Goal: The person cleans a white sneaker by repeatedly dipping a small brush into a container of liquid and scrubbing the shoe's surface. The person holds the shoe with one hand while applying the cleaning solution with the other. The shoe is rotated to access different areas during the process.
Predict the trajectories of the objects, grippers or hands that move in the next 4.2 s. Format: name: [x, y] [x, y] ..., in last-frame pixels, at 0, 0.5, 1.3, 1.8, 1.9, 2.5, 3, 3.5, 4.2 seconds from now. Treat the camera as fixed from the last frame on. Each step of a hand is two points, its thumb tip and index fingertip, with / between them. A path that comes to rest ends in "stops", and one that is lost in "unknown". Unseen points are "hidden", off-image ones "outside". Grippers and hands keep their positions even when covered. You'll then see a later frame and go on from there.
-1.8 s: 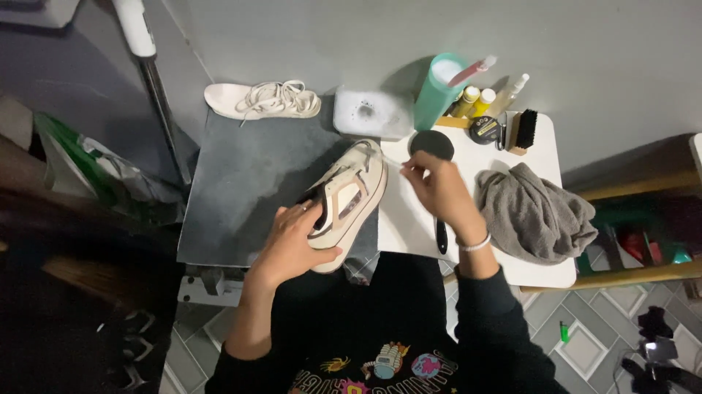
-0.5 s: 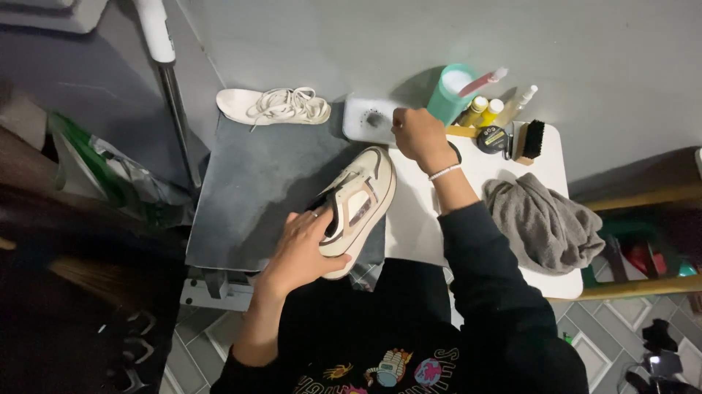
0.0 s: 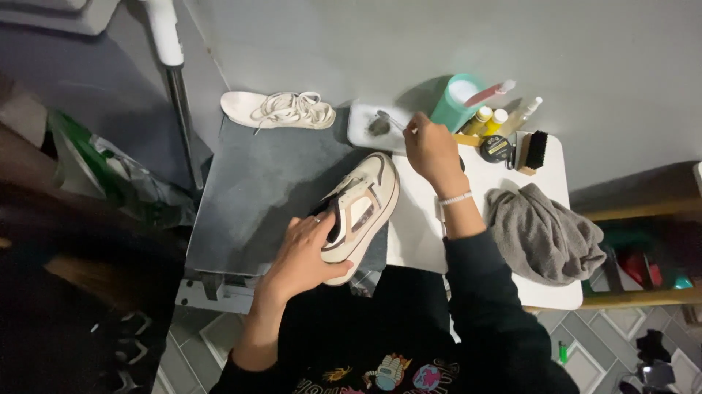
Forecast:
small clear toothbrush: [399, 126] [376, 207] [385, 215] [387, 219] [370, 244] [367, 244] [369, 239] [362, 241] [419, 152]
left hand: [353, 263]/[339, 227] [348, 262]/[333, 217] [350, 260]/[336, 233] [350, 263]/[337, 233] [347, 261]/[335, 230] [346, 262]/[325, 205] [346, 264]/[328, 207] stops
right hand: [408, 134]/[411, 132] [385, 223]/[382, 222] [394, 224]/[390, 226] [400, 233]/[397, 237] [382, 252]/[378, 260] [372, 255]/[376, 264] [375, 249]/[374, 256] [369, 251]/[367, 255] [426, 163]/[430, 160]

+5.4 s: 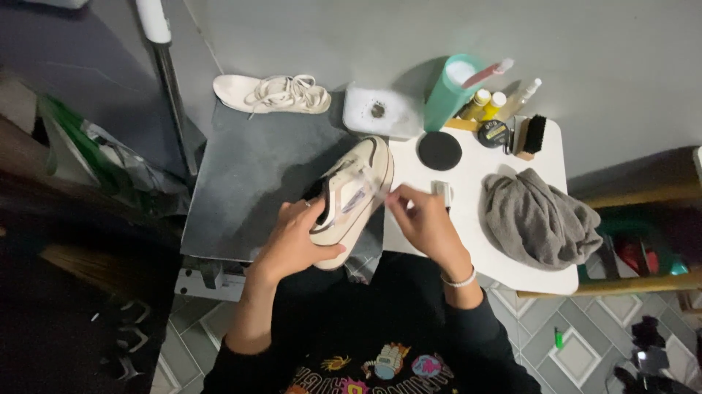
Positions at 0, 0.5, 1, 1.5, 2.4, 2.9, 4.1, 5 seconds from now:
small clear toothbrush: [378, 189] [358, 206] [369, 199] [376, 205] [378, 194] [381, 204] [388, 154] [381, 141]
left hand: [342, 247]/[331, 200] [340, 246]/[330, 206] [345, 246]/[328, 204] [342, 250]/[326, 198] [339, 246]/[326, 196] [338, 248]/[323, 206] [344, 244]/[332, 219] [346, 245]/[334, 212]
right hand: [389, 200]/[386, 204] [366, 219]/[362, 220] [370, 207]/[369, 211] [382, 216]/[378, 216] [390, 210]/[390, 214] [390, 217]/[392, 221] [408, 157]/[404, 158] [394, 149]/[387, 147]

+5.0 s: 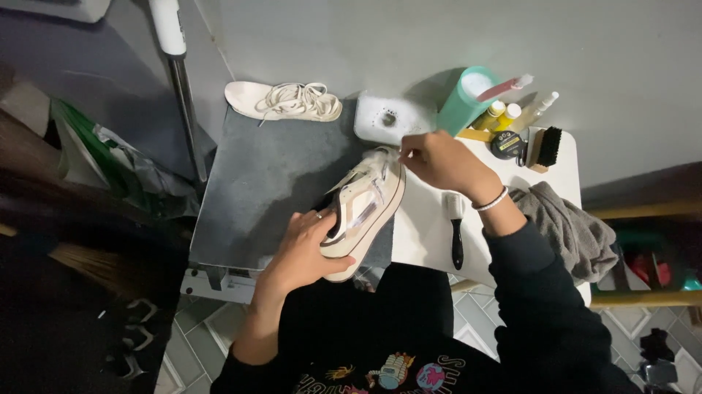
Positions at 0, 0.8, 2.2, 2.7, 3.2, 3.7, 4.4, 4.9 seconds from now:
small clear toothbrush: [393, 154] [393, 149] [418, 168] [407, 171] [397, 157] [395, 155] [405, 176] [419, 175]
left hand: [355, 260]/[343, 225] [354, 259]/[339, 236] [358, 262]/[341, 240] stops
right hand: [405, 163]/[399, 161] [409, 157]/[404, 153] [433, 180]/[430, 176] [414, 179]/[412, 177] [411, 167]/[404, 163] [407, 166]/[402, 161] [421, 181]/[416, 176] [430, 184]/[427, 177]

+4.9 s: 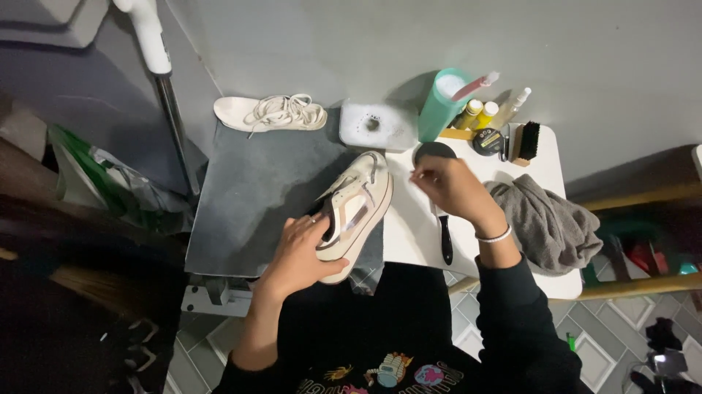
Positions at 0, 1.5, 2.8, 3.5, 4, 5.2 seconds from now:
small clear toothbrush: [401, 173] [363, 232] [371, 233] [383, 219] [371, 234] [359, 251]
left hand: [349, 260]/[331, 242] [343, 257]/[326, 229] [340, 265]/[325, 233] [348, 272]/[336, 242] [354, 268]/[346, 235] [345, 267]/[328, 223]
right hand: [412, 181]/[409, 175] [372, 247]/[373, 251] [381, 244]/[379, 242] [385, 231]/[384, 228] [384, 244]/[382, 246] [369, 263]/[370, 266]

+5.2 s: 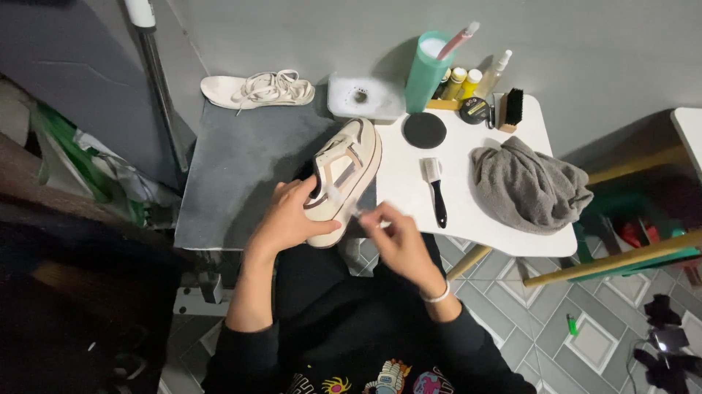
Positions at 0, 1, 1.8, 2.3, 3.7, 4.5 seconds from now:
small clear toothbrush: [353, 210] [367, 173] [395, 102] [376, 98] [382, 101] [381, 161]
left hand: [340, 227]/[321, 187] [342, 231]/[329, 199] [340, 227]/[326, 203] [339, 223]/[321, 209] [341, 229]/[327, 210] [345, 231]/[332, 200]
right hand: [364, 221]/[365, 224] [372, 190]/[371, 186] [405, 112]/[406, 105] [385, 102]/[382, 101] [393, 105]/[393, 102] [397, 165]/[396, 169]

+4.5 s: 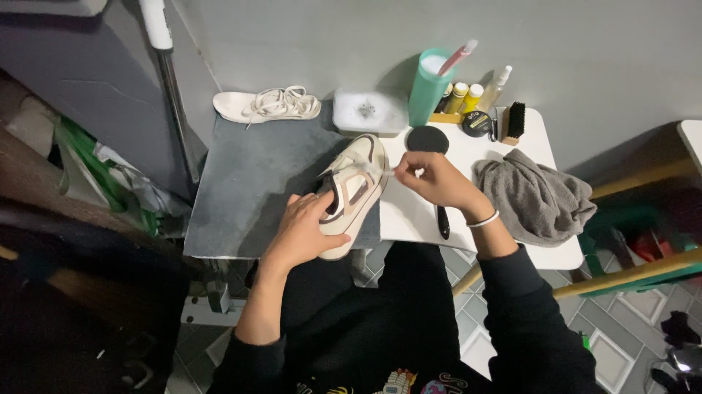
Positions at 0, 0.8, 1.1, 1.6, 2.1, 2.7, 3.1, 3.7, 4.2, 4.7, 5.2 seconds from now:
small clear toothbrush: [383, 172] [383, 179] [387, 172] [389, 184] [368, 201] [374, 191] [361, 189] [358, 191] [346, 206] [351, 207] [351, 210]
left hand: [347, 240]/[335, 209] [348, 238]/[339, 208] [347, 238]/[339, 203] [346, 241]/[337, 205] [339, 236]/[311, 184] [342, 239]/[328, 186] [346, 238]/[330, 185] [340, 241]/[319, 185] stops
right hand: [399, 175]/[398, 179] [391, 180]/[389, 184] [401, 178]/[398, 180] [401, 192]/[397, 195] [380, 209]/[379, 214] [382, 197]/[378, 201] [367, 194]/[366, 199] [361, 195]/[363, 201] [354, 214]/[357, 216] [363, 217]/[360, 218] [359, 218]/[359, 221]

